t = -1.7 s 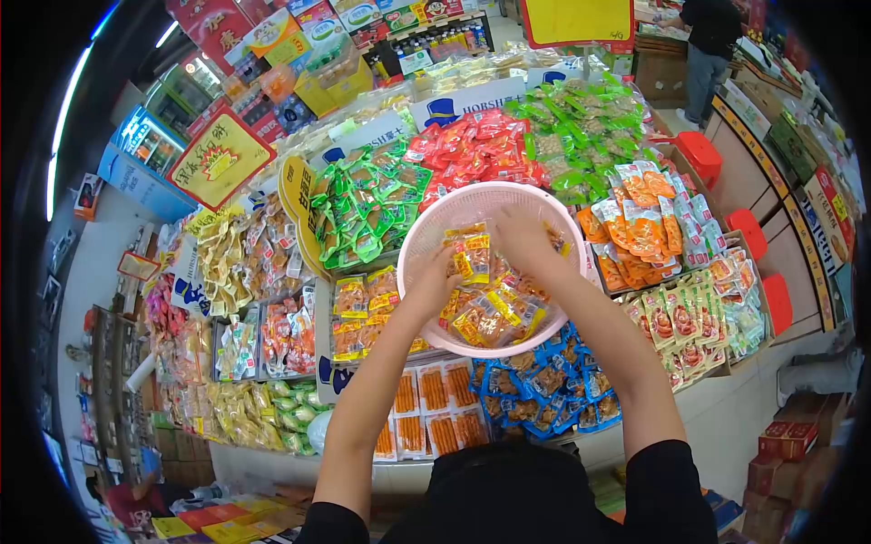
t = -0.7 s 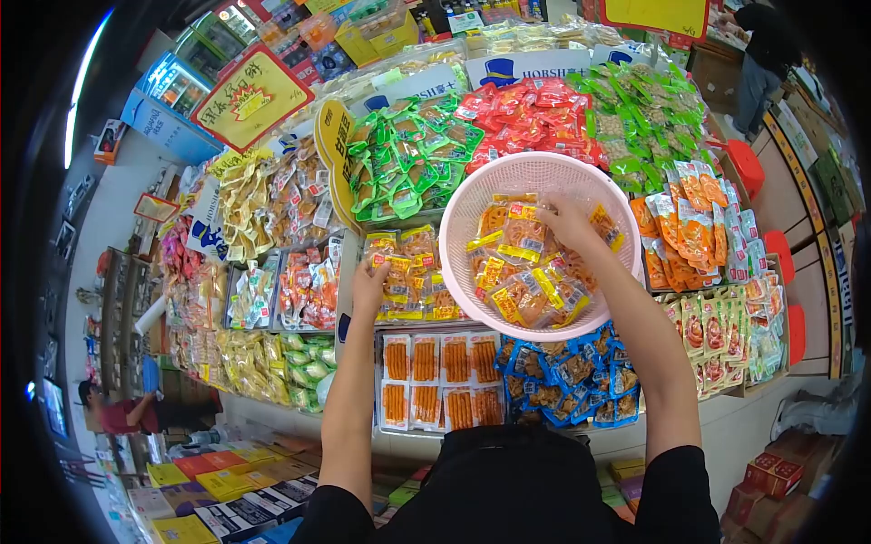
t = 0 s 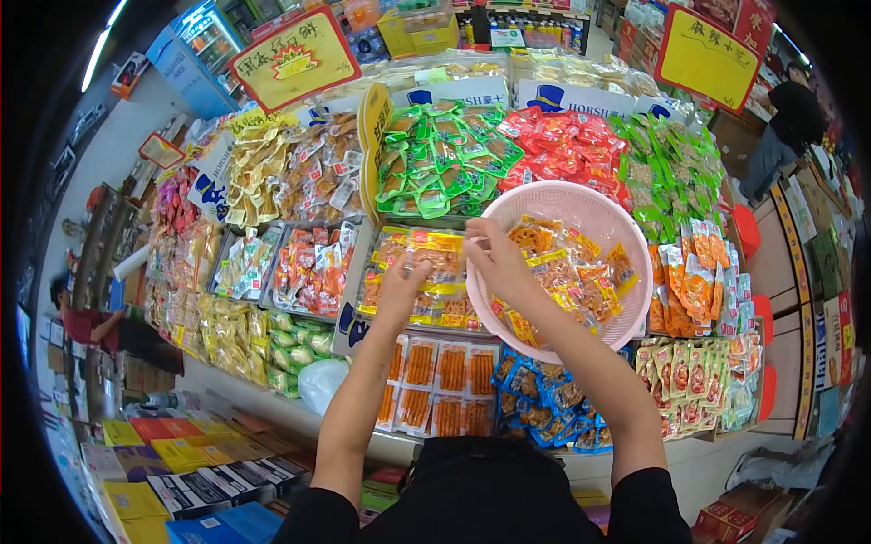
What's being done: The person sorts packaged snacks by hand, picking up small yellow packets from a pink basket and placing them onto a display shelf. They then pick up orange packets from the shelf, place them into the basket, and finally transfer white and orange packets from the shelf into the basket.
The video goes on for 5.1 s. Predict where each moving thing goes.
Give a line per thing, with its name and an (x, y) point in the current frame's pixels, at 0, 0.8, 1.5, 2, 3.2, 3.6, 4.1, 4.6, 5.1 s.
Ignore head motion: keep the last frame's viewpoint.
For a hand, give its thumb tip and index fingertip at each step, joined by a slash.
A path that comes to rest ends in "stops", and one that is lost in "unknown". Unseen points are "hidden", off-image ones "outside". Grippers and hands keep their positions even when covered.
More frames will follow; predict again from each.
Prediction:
pink plastic basket: (559, 269) (559, 269) (564, 270) (580, 255) stops
yellow-edged snack packet: hidden hidden hidden hidden (544, 258) (405, 299) (365, 258) (371, 237) (373, 240)
yellow-edged snack packet: hidden hidden hidden hidden hidden (416, 272) (438, 257) (452, 244) (426, 245)
left hand: (427, 265)/(428, 255) (465, 305)/(459, 277) (508, 315)/(512, 305) (531, 300)/(532, 293) (434, 322)/(449, 323) (428, 314)/(435, 295) (382, 268)/(378, 256) (385, 244)/(370, 229) (392, 254)/(368, 230)
right hand: (468, 250)/(471, 235) (503, 310)/(502, 275) (505, 304)/(505, 276) (531, 289)/(533, 246) (544, 221)/(576, 228) (408, 256)/(435, 265) (454, 238)/(457, 246) (457, 234)/(477, 224) (449, 219)/(456, 192)

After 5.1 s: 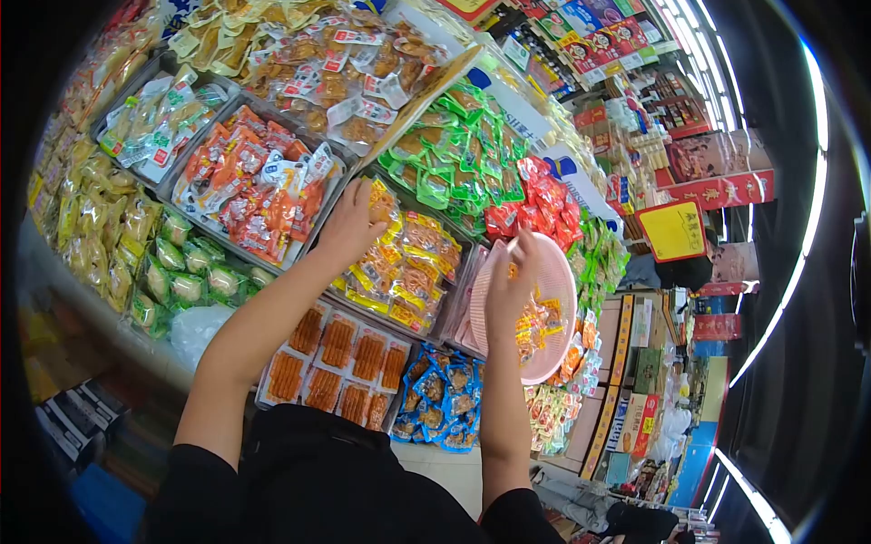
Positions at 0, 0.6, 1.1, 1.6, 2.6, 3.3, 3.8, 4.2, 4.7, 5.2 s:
yellow-edged snack packet: (382, 204) (369, 193) stops
yellow-edged snack packet: hidden (516, 315) (458, 272) (435, 241) (421, 237) stops
yellow-edged snack packet: hidden hidden hidden hidden hidden (513, 330) (530, 313) (424, 290) (415, 282) (414, 277)
left hand: (381, 224)/(369, 182) (389, 243)/(397, 207) (399, 264)/(418, 241) (396, 264)/(405, 255) (393, 259)/(400, 239) (394, 252)/(410, 225) (386, 246)/(390, 228) stops
right hand: (498, 251)/(518, 234) (516, 303)/(523, 301) (484, 271)/(472, 262) (454, 268)/(444, 265) (433, 259)/(432, 258) (491, 342)/(514, 318) (516, 319)/(535, 301) (417, 308)/(437, 272) (426, 296)/(435, 273) (488, 293)/(510, 277)

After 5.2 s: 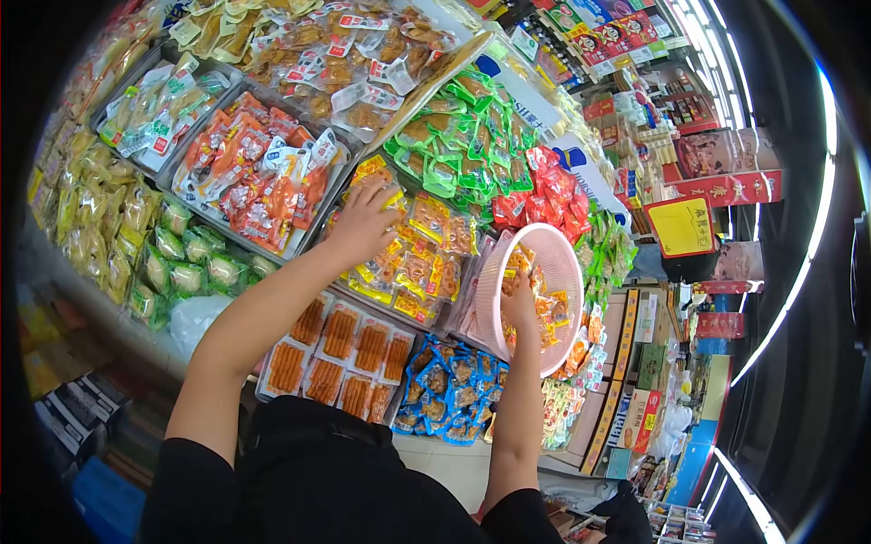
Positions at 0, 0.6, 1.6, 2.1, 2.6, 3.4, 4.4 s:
lotus root snack packet: (519, 272) (546, 264) (531, 270) (535, 265) (416, 231) (421, 236) (421, 236)
yellow-edged snack packet: hidden hidden hidden hidden hidden (515, 291) (457, 271)
right hand: (495, 285)/(517, 268) (535, 275)/(538, 266) (523, 271)/(542, 256) (526, 278)/(535, 267) (440, 259)/(442, 226) (501, 302)/(519, 278) (456, 287)/(451, 265)

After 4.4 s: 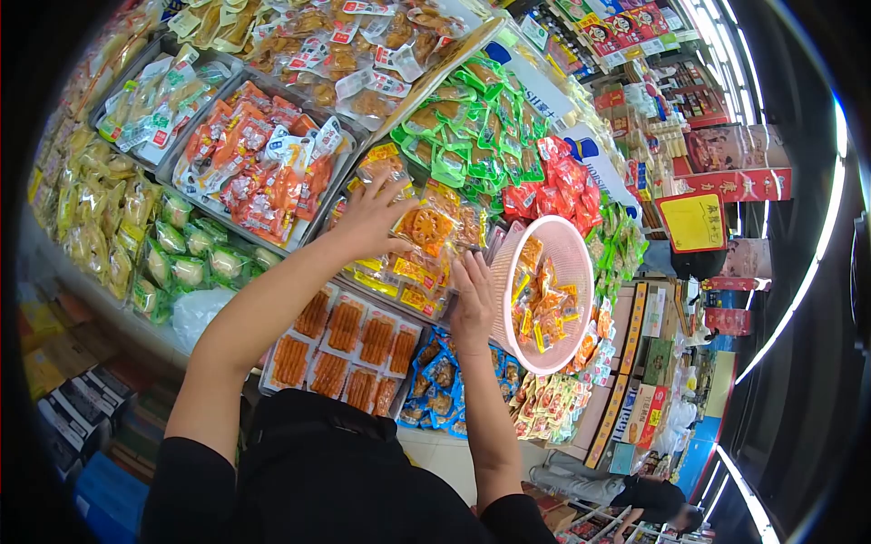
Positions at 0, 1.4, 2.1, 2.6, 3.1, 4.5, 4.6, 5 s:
yellow-edged snack packet: hidden (551, 314) (454, 297) (441, 297) (439, 296) (441, 304) stops
right hand: (465, 281)/(460, 258) (548, 327)/(562, 311) (461, 310)/(464, 286) (450, 316)/(445, 291) (425, 316)/(430, 285) (552, 312)/(558, 303) (550, 308)/(568, 296) (537, 302)/(550, 298)

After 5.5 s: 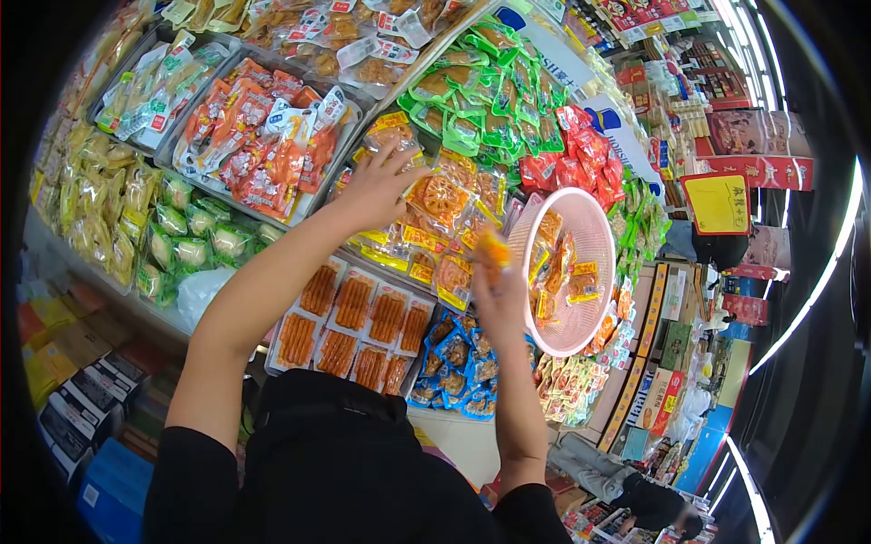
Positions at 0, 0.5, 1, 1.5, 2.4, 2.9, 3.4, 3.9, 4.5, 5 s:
yellow-edged snack packet: (491, 252) (477, 189) stops
yellow-edged snack packet: (548, 227) (548, 227) (549, 225) (549, 223) (432, 169) (432, 167) (437, 161) stops
yellow-edged snack packet: hidden hidden hidden hidden (562, 248) (561, 249) (559, 249) (501, 176) (438, 179) (439, 178)
left hand: (399, 201)/(427, 170) (399, 204)/(426, 173) (398, 205)/(421, 175) (399, 205)/(422, 173) (396, 189)/(418, 144) (394, 191)/(428, 158) unknown
right hand: (481, 266)/(495, 238) (468, 197)/(490, 170) (551, 205)/(574, 190) (528, 231)/(558, 211) (458, 192)/(474, 155) (547, 222)/(576, 209) (560, 241)/(570, 238) (495, 189)/(510, 170) (541, 231)/(562, 215) (514, 256)/(538, 233)

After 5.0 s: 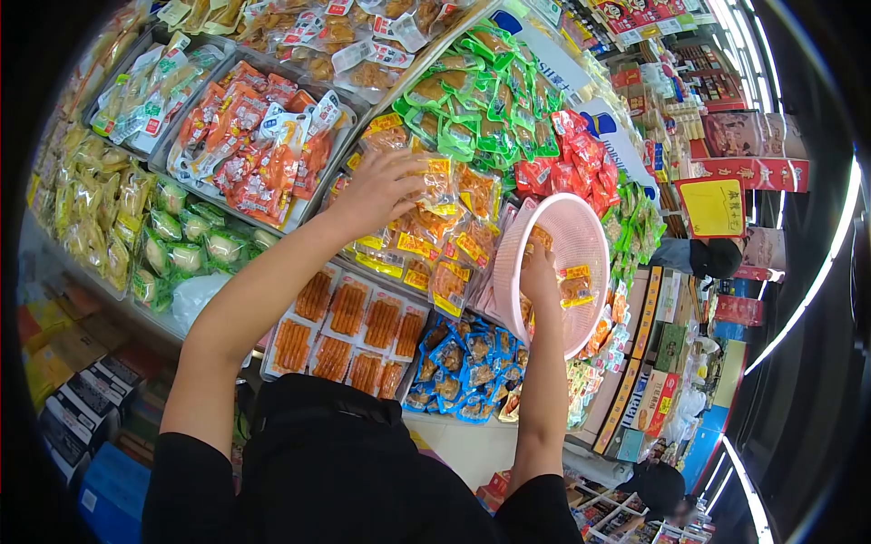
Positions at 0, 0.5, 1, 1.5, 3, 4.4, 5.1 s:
yellow-edged snack packet: (434, 185) (417, 204) (403, 206) hidden hidden hidden hidden
lotus root snack packet: hidden (538, 277) (505, 189) (434, 206) stops
yellow-edged snack packet: hidden hidden hidden hidden (557, 310) (440, 177) (398, 146)
left hand: (410, 205)/(423, 185) (404, 203)/(395, 191) (403, 183)/(386, 186) (416, 217)/(433, 184) (411, 215)/(426, 181) (428, 193)/(424, 177) (387, 154)/(382, 121)
right hand: (509, 261)/(533, 238) (530, 260)/(538, 260) (508, 215)/(513, 204) (535, 231)/(540, 219) (565, 296)/(565, 292) (503, 229)/(505, 214) (528, 243)/(548, 228)

